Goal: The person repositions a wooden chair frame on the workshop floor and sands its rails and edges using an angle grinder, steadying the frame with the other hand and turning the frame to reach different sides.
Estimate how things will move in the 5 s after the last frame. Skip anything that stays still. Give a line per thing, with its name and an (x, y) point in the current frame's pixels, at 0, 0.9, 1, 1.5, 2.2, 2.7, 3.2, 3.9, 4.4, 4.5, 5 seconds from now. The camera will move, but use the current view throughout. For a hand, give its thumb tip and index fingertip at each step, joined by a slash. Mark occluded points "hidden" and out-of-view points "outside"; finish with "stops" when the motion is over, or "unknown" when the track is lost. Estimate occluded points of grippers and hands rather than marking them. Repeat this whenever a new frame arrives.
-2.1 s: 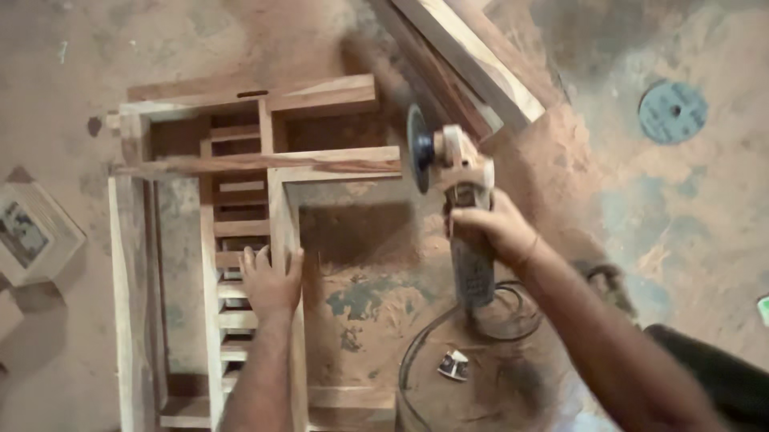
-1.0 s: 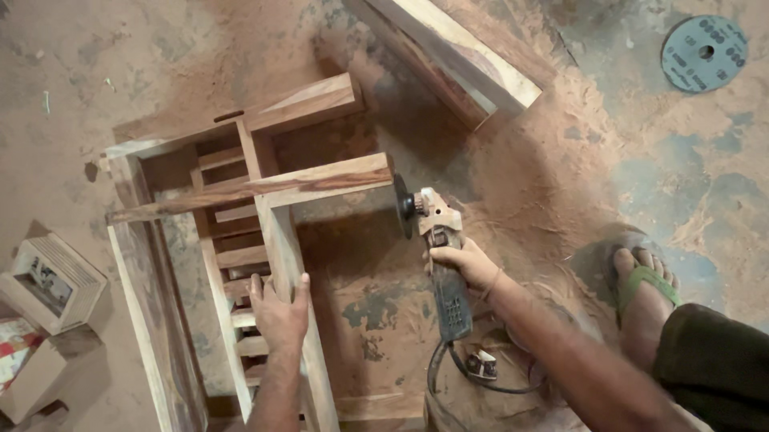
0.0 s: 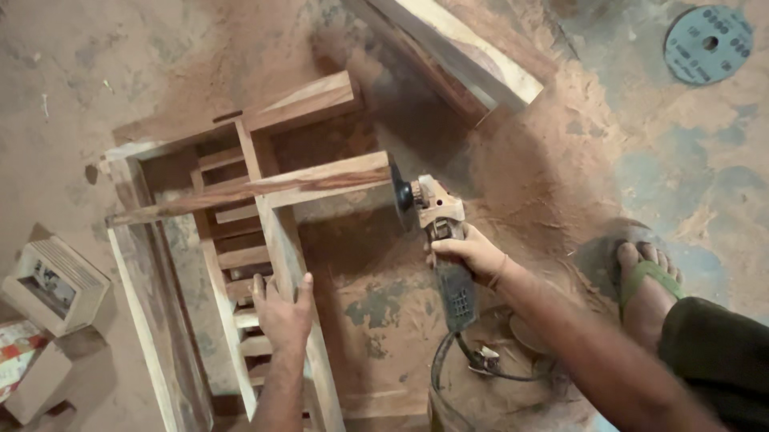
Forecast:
angle grinder: (446, 247) (444, 247) (442, 239) (446, 242) (445, 241) (443, 237) (458, 256) (449, 239) (461, 257) (463, 256) (461, 231)
left hand: (310, 277)/(272, 276) (307, 277)/(273, 276) (307, 276)/(273, 275) (308, 277)/(275, 275) (309, 277)/(275, 275) (308, 278)/(275, 276) (305, 280)/(271, 277) (311, 276)/(279, 273) (318, 271)/(283, 270) stops
right hand: (434, 242)/(428, 238) (432, 242)/(427, 238) (432, 240)/(427, 237) (433, 242)/(428, 242) (432, 238)/(427, 231) (431, 236)/(427, 234) (446, 249)/(439, 248) (440, 239)/(432, 234) (452, 253)/(443, 248) (455, 252)/(445, 246) (453, 224)/(441, 213)

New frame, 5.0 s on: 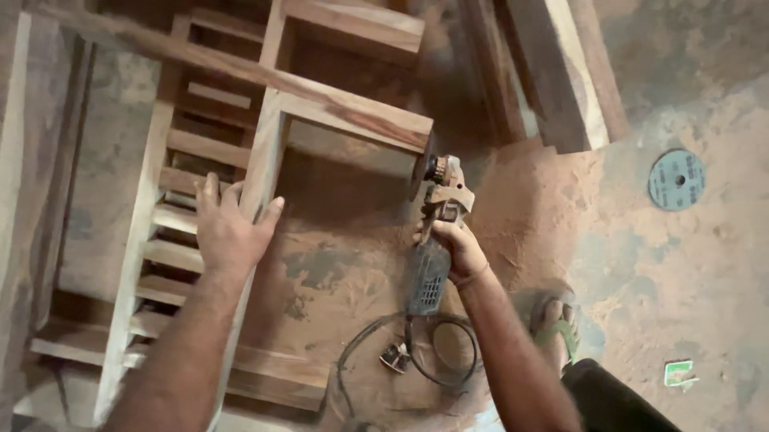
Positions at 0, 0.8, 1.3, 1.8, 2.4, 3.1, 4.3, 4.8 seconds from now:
angle grinder: (440, 232) (433, 248) (424, 235) (410, 253) (411, 245) (409, 250) (410, 253) (412, 243)
left hand: (279, 203)/(241, 182) (279, 203)/(239, 183) (270, 205)/(229, 186) (254, 204)/(212, 187) (252, 207)/(214, 190) (254, 206)/(211, 188) (255, 207)/(215, 189) (257, 207)/(218, 188)
right hand: (438, 222)/(427, 207) (428, 236)/(417, 226) (420, 224)/(411, 218) (402, 245)/(397, 244) (406, 234)/(400, 232) (403, 244)/(397, 242) (401, 247)/(397, 243) (405, 238)/(400, 232)

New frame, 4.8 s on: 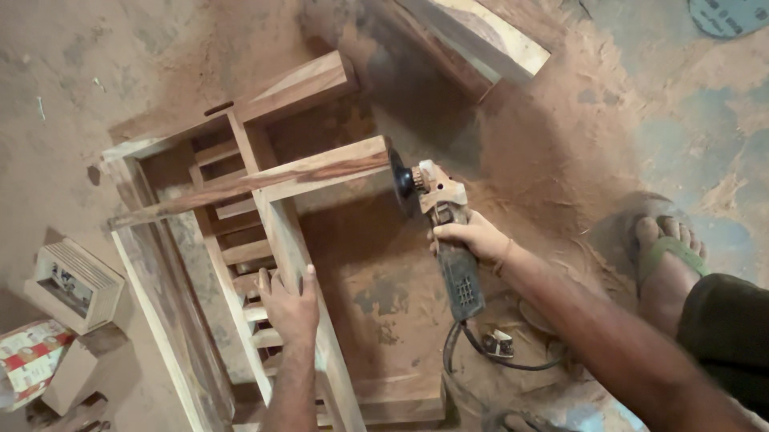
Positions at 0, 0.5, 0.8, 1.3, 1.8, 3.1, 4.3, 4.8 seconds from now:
right hand: (439, 231)/(435, 227) (441, 231)/(436, 230) (440, 229)/(434, 222) (437, 225)/(432, 219) (432, 217)/(427, 208) (440, 227)/(437, 227) (435, 223)/(432, 225) (440, 232)/(437, 231)

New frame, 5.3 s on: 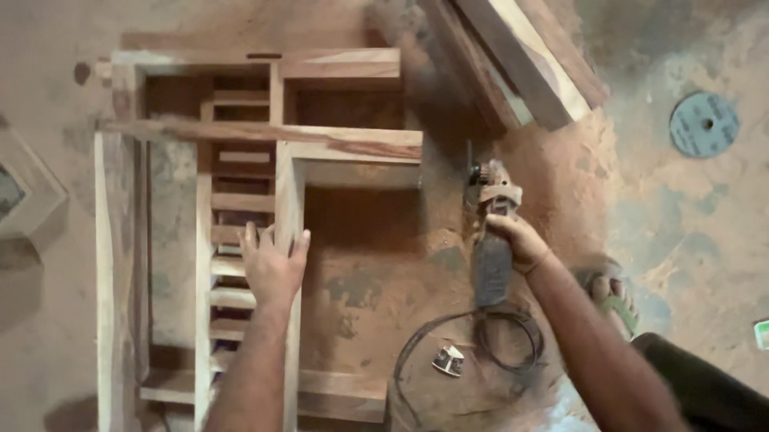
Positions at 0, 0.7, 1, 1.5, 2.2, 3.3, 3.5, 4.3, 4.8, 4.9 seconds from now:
slatted wooden chair frame: (223, 266) (223, 266) (223, 266) (223, 266) (223, 266) (229, 303) (219, 263) (218, 284) (188, 271) (189, 254)
left hand: (306, 234)/(274, 225) (314, 226)/(281, 220) (309, 223)/(278, 219) (296, 250)/(260, 243) outside/(258, 431) (279, 419)/(279, 415) (277, 409)/(277, 404) (273, 395)/(285, 384) (269, 348)/(286, 365) (283, 345)/(291, 364)
right hand: (485, 215)/(474, 218) (458, 156)/(461, 153) (374, 142)/(415, 103) (373, 184)/(411, 137) (372, 398)/(370, 377) outside/(374, 431) outside outside/(392, 409) (385, 344)/(371, 334) (389, 319)/(378, 319)

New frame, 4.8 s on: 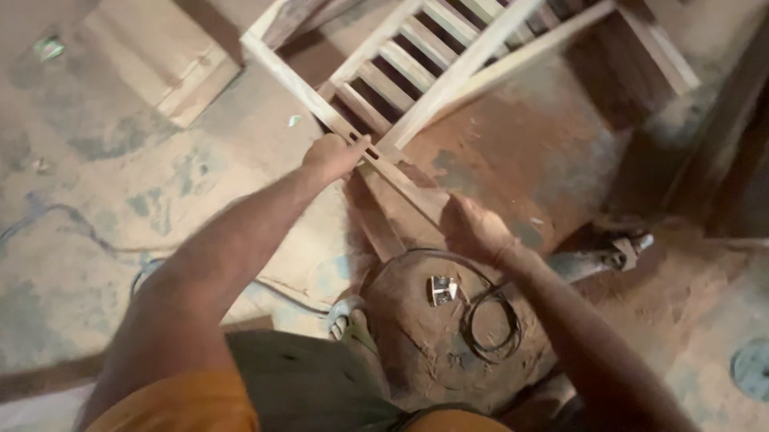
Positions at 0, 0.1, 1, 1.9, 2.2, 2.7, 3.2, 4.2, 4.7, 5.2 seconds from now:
angle grinder: (589, 259) (589, 259) (589, 259) (595, 275) (605, 283) (635, 325) outside (744, 367) (555, 316) (534, 305)
slatted wooden chair frame: (439, 24) (455, 17) (503, 29) stops
left hand: (372, 139)/(354, 166) (379, 151)/(356, 169) (359, 199)/(351, 189) (543, 317)/(528, 289) (590, 354)/(556, 327) (621, 408)/(579, 372) outside (438, 235)/(437, 216) (418, 179)/(425, 126) (420, 180)/(417, 133)
right hand: (443, 234)/(446, 217) (460, 227)/(461, 215) (599, 337)/(604, 334) (581, 288)/(563, 287) (592, 285)/(572, 274) (643, 331)/(621, 322) outside/(668, 423) (733, 347)/(727, 321) (552, 299)/(537, 293) (529, 293)/(518, 281)

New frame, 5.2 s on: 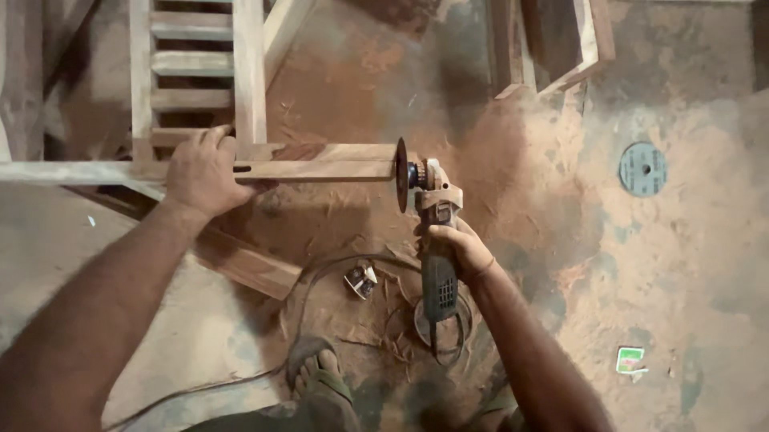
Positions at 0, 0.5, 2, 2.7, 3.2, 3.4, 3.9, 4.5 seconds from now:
angle grinder: (439, 234) (436, 238) (421, 242) (418, 235) (415, 243) (418, 245) (431, 233) (429, 234)
left hand: (270, 186)/(233, 143) (275, 190)/(231, 143) (246, 188)/(224, 142) (249, 185)/(223, 141) (254, 184)/(226, 143) (253, 187)/(228, 136) (251, 192)/(228, 146) (264, 189)/(227, 140)
right hand: (430, 226)/(419, 219) (425, 230)/(413, 227) (406, 228)/(401, 214) (405, 227)/(399, 212) (403, 235)/(398, 223) (409, 235)/(403, 227) (427, 225)/(413, 221) (423, 225)/(413, 222)

